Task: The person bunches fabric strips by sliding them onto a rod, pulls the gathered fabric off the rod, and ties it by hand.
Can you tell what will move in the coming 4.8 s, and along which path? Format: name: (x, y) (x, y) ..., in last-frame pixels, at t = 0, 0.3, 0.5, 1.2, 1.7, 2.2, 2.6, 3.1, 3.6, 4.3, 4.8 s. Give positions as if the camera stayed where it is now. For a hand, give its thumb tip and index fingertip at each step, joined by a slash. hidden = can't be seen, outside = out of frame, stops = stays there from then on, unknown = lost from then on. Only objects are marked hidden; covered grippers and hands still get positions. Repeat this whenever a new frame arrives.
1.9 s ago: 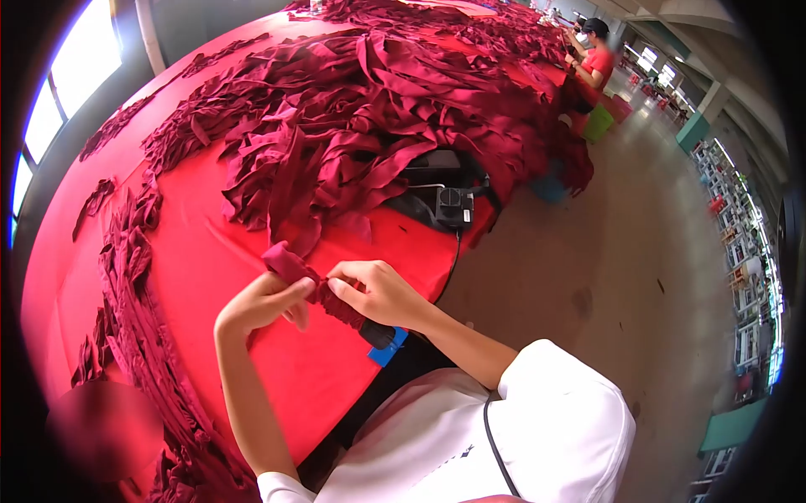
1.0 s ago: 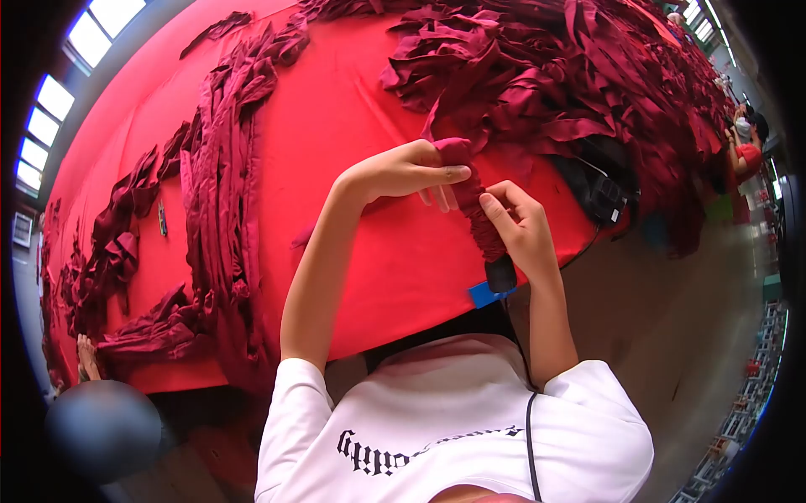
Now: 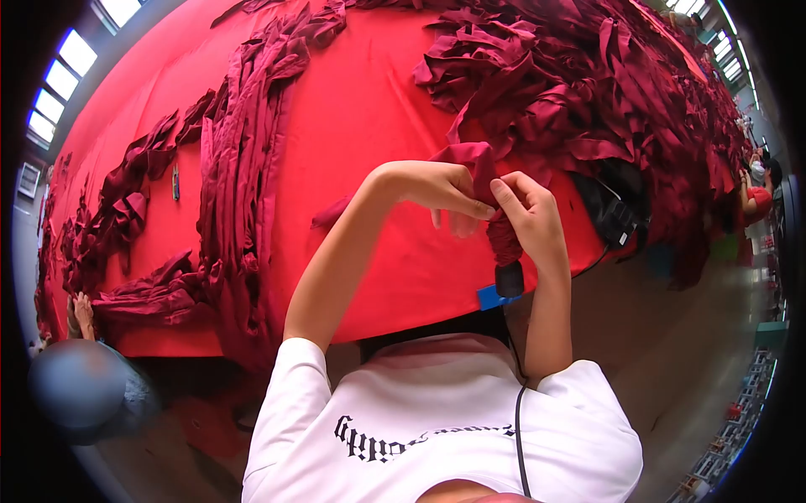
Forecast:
maroon fabric strip: (484, 176) (487, 177) (489, 189) (484, 179) (482, 169) (484, 169) (487, 180) (481, 152) (482, 148) (479, 159) (481, 169)
left hand: (497, 212)/(467, 232) (501, 161)/(487, 185) (499, 170)/(490, 197) (492, 200)/(496, 226) (441, 85)/(448, 101) (470, 153)/(474, 181) (471, 147)/(482, 161) (493, 144)/(487, 128) (481, 132)/(491, 140) (464, 101)/(480, 123) (459, 111)/(482, 142)
right hand: (497, 182)/(495, 190) (490, 193)/(490, 203) (494, 217)/(494, 220) (509, 191)/(498, 190) (497, 189)/(506, 201) (492, 188)/(498, 195) (496, 213)/(500, 217) (498, 223)/(505, 220) (488, 189)/(492, 190) (490, 223)/(491, 225) (491, 223)/(489, 227)

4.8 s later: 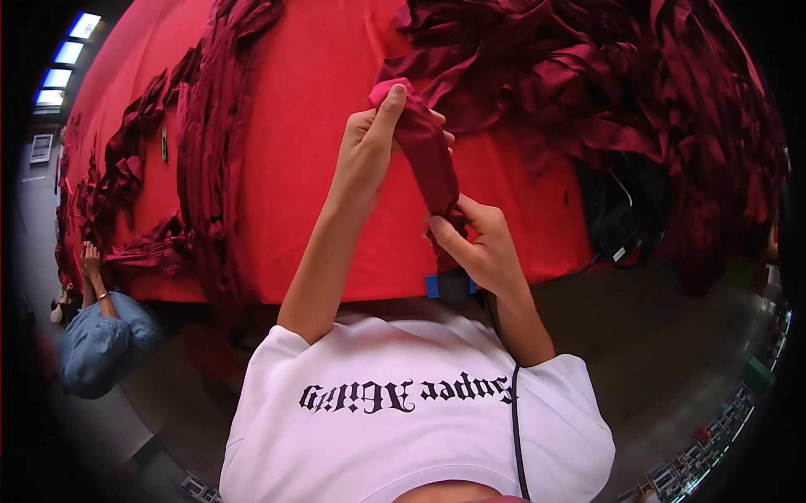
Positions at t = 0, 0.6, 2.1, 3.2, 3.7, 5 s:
maroon fabric strip: (428, 157) (433, 171) (431, 168) (433, 190) (411, 223) (407, 225)
left hand: (397, 85)/(437, 120) (420, 106)/(442, 138) (413, 112)/(447, 141) (413, 161)/(428, 189) (424, 221)/(422, 257) (409, 240)/(416, 267)
right hand: (433, 223)/(434, 224) (429, 223)/(430, 224) (432, 222)/(441, 232) (435, 225)/(447, 235) (439, 227)/(449, 238) (434, 175)/(426, 202)

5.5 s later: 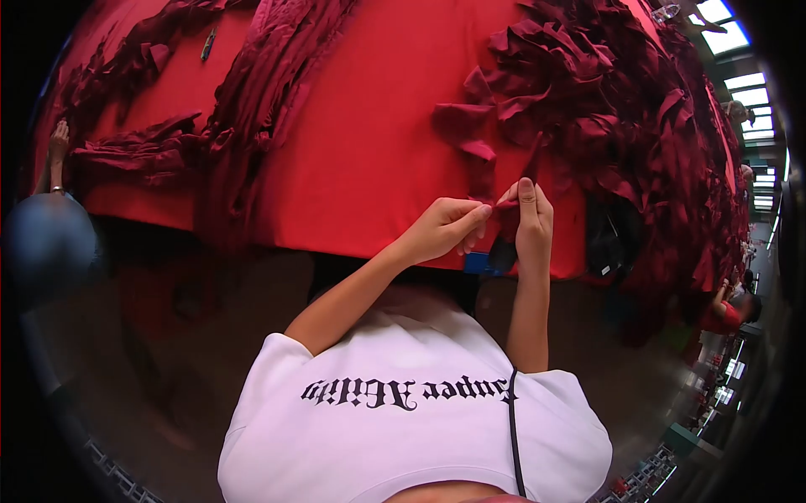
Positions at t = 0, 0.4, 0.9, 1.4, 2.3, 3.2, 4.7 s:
maroon fabric strip: (499, 206) (504, 193) (524, 178) (527, 188) (521, 192) (518, 191) (518, 183)
left hand: (486, 206)/(478, 235) (490, 209)/(480, 235) (482, 168)/(480, 181) (546, 145)/(554, 158) (545, 132)/(551, 146) (543, 129)/(547, 140) (536, 126)/(539, 138)
right hand: (529, 178)/(510, 198) (522, 149)/(513, 170) (540, 145)/(531, 156) (542, 162)/(533, 159) (530, 165)/(527, 182) (531, 166)/(521, 167) (533, 148)/(536, 172)

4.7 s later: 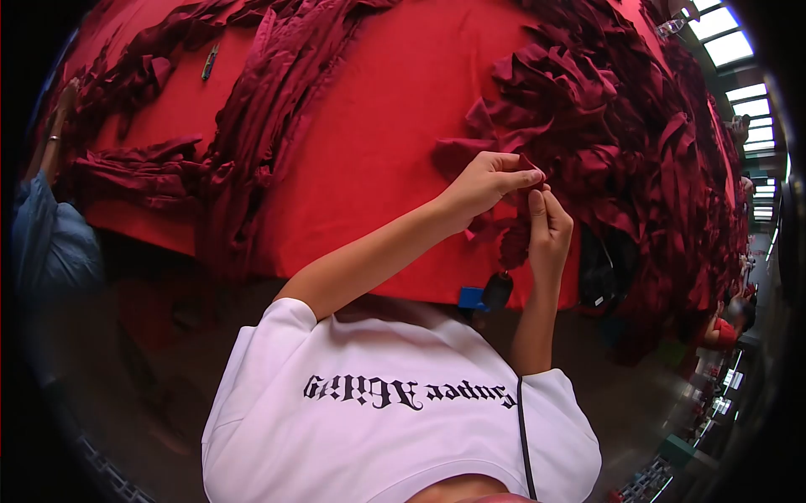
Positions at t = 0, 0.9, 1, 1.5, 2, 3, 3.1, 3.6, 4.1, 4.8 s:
maroon fabric strip: (516, 226) (533, 188) (536, 180) (596, 119) (431, 279) (388, 344) (390, 356) (562, 186) (636, 78) (601, 56)
left hand: (537, 171)/(539, 181) (552, 150)/(555, 165) (556, 143)/(556, 157) (590, 163)/(574, 200) (274, 360)/(269, 370) (395, 360)/(381, 361) (395, 369)/(364, 368) (422, 254)/(415, 238) (607, 83)/(595, 43) outside
right hand: (533, 191)/(535, 215) (555, 122)/(552, 134) (562, 113)/(556, 126) (657, 64)/(630, 52) (720, 120)/(716, 122) (435, 348)/(394, 340) (452, 358)/(403, 354) (702, 183)/(695, 168) (700, 128)/(695, 114) (697, 123)/(698, 111)

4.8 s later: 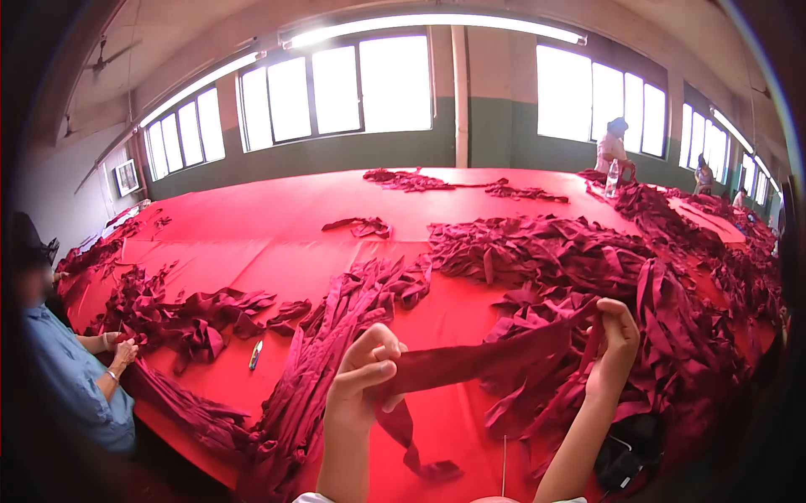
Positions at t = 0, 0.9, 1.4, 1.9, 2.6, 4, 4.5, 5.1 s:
maroon fabric strip: (479, 360) (464, 363) (481, 377) (490, 366) (522, 346) (542, 359) (536, 340) (543, 330)
left hand: (389, 365)/(390, 351) (452, 360)/(460, 323) (480, 379)/(491, 338) (489, 378)/(488, 328) (489, 402)/(509, 385) (471, 414)/(471, 423) (495, 443)/(504, 406) (501, 436)/(516, 411)
right hand: (608, 311)/(601, 304) (493, 396)/(486, 383) (487, 419)/(481, 414) (506, 365)/(499, 370) (535, 355)/(533, 308) (547, 400)/(542, 321) (536, 373)/(552, 295) (545, 347)/(549, 290)

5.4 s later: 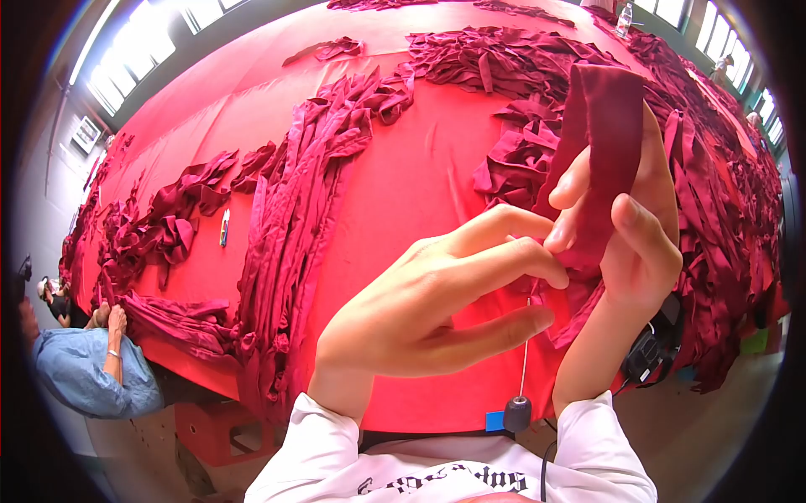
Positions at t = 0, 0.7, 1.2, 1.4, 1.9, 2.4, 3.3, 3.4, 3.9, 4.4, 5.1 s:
maroon fabric strip: (611, 145) (604, 146) (610, 149) (610, 150) (602, 153) (597, 156) (594, 153) (594, 153) (591, 153) (574, 159) (586, 161)
left hand: (534, 320)/(563, 278) (537, 323)/(558, 294) (538, 346)/(560, 314) (537, 343)/(555, 313) (534, 346)/(554, 315) (536, 348)/(557, 314) (537, 345)/(564, 312) (538, 343)/(565, 311) (533, 346)/(555, 315) (531, 346)/(552, 315) (538, 351)/(560, 324)
right hand: (630, 201)/(609, 76) (624, 195)/(600, 80) (625, 193)/(607, 77) (624, 186)/(607, 78) (617, 178)/(603, 77) (606, 175)/(591, 85) (604, 175)/(591, 85) (601, 173)/(590, 87) (600, 171)/(589, 93) (590, 172)/(574, 109) (603, 171)/(586, 93)

